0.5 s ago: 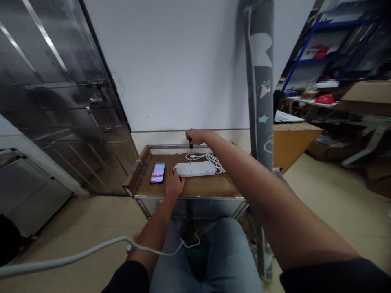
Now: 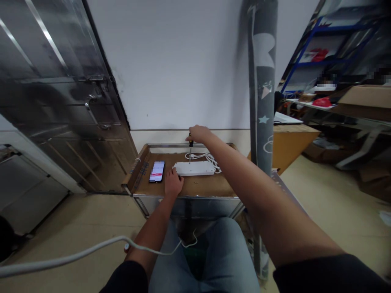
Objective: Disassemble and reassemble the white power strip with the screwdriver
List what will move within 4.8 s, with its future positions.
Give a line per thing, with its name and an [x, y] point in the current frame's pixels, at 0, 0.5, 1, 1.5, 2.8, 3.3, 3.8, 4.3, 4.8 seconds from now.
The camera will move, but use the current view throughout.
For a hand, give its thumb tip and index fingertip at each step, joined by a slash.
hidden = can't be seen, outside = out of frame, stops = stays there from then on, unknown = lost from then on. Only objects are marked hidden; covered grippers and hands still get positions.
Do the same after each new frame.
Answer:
black and yellow screwdriver: [191, 147] [191, 147] [191, 147] [191, 147] [225, 175] [224, 179] [224, 179] [224, 178] [218, 171]
right hand: [187, 140]/[192, 135] [188, 141]/[189, 134] [190, 142]/[191, 137] [188, 139]/[194, 134] [244, 168]/[236, 171] [247, 171]/[238, 172] [247, 170]/[237, 172] [248, 171]/[238, 172] [241, 165]/[232, 166]

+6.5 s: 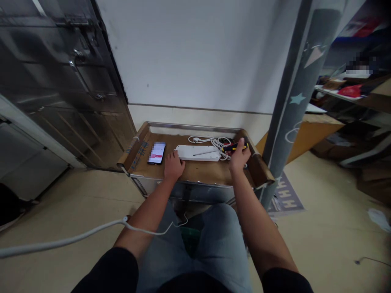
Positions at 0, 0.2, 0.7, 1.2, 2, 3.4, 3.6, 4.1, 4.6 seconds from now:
black and yellow screwdriver: [221, 150] [215, 141] [195, 135] [195, 136] [195, 134] [200, 133] [201, 132] [194, 135] [199, 135]
right hand: [242, 137]/[233, 145] [224, 125]/[225, 134] [189, 125]/[191, 122] [194, 128]/[193, 117] [191, 121]/[193, 119] [199, 120]/[200, 118] [200, 120]/[201, 119] [193, 129]/[188, 125] [203, 126]/[198, 124]

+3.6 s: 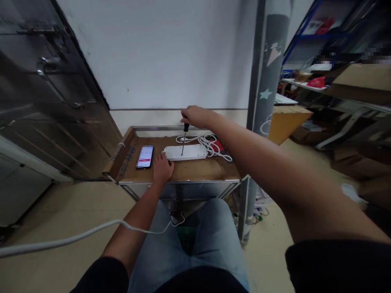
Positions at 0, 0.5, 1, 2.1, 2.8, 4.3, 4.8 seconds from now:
black and yellow screwdriver: [186, 133] [178, 136] [183, 136] [178, 135] [183, 134] stops
right hand: [182, 121]/[184, 119] [177, 131]/[171, 127] [185, 127]/[181, 125] [177, 126]/[171, 123] [186, 124]/[179, 121] [181, 130]/[183, 120] [184, 127]/[180, 120]

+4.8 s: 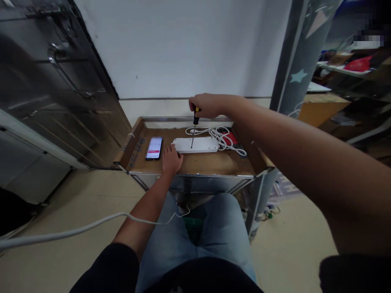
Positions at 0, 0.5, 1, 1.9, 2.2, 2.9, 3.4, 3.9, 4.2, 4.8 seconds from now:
right hand: [195, 117]/[191, 110] [187, 114]/[191, 107] [189, 116]/[193, 110] [189, 117]/[194, 108] [192, 119]/[191, 110] [190, 118]/[193, 110] [190, 116]/[194, 109] [191, 116]/[195, 109] [192, 118]/[194, 110] [194, 118]/[198, 113]

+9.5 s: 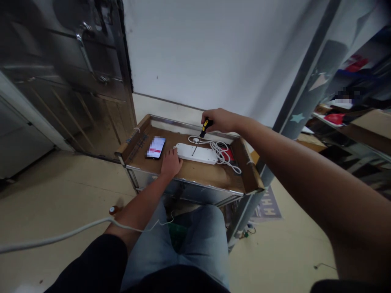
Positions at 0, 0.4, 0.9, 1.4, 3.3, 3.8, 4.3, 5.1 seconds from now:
black and yellow screwdriver: [202, 136] [203, 137] [203, 136] [202, 137] [224, 188] [220, 186] stops
right hand: [208, 131]/[203, 124] [200, 126]/[210, 125] [207, 130]/[207, 124] [199, 128]/[210, 123] [246, 197]/[236, 203] unknown

